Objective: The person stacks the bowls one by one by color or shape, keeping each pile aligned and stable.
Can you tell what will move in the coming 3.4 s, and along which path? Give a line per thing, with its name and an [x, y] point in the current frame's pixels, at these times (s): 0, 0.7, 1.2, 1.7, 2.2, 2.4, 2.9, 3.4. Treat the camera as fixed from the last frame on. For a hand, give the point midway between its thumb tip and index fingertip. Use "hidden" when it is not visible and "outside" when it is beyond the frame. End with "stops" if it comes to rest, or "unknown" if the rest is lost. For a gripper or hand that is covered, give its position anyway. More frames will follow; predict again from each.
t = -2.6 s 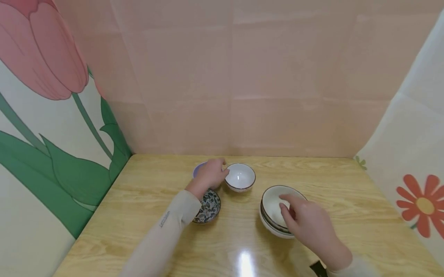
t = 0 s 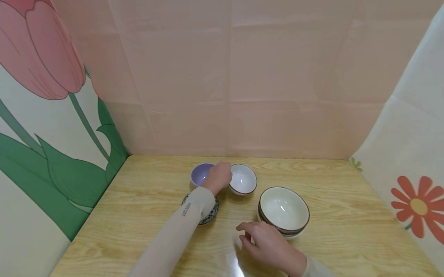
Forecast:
small white bowl with brown rim: [242, 179] [238, 174] [224, 172] [211, 180] [202, 194] [199, 196] [195, 200] [196, 202]
left hand: [240, 173] [235, 164] [221, 165] [208, 175] [199, 188] [196, 191] [192, 195] [192, 197]
right hand: [250, 234] [249, 235] [249, 234] [248, 232] [247, 231] [246, 230] [244, 227] [239, 220]

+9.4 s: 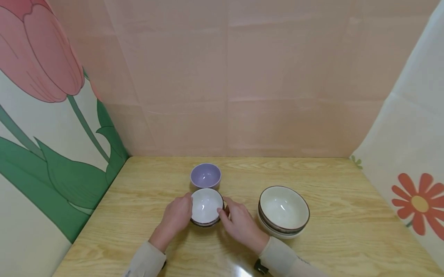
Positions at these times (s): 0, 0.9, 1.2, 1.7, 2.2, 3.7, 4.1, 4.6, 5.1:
left hand: [203, 199] [203, 199] [203, 200] [203, 200] [204, 199] [206, 179] [205, 179] [204, 180] [201, 181]

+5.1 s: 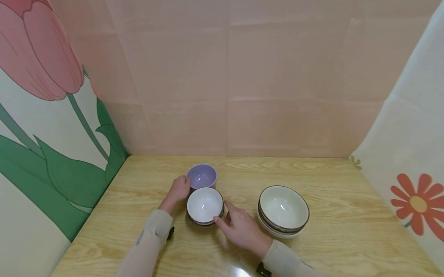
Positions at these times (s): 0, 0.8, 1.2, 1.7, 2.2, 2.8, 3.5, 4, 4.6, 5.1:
small purple bowl: [202, 177] [194, 175] [190, 172] [193, 173] [197, 181] [196, 190] [199, 196] [200, 198] [203, 200] [204, 201]
left hand: [200, 181] [193, 179] [188, 177] [190, 178] [194, 182] [193, 186] [196, 191] [196, 193] [199, 195] [200, 196]

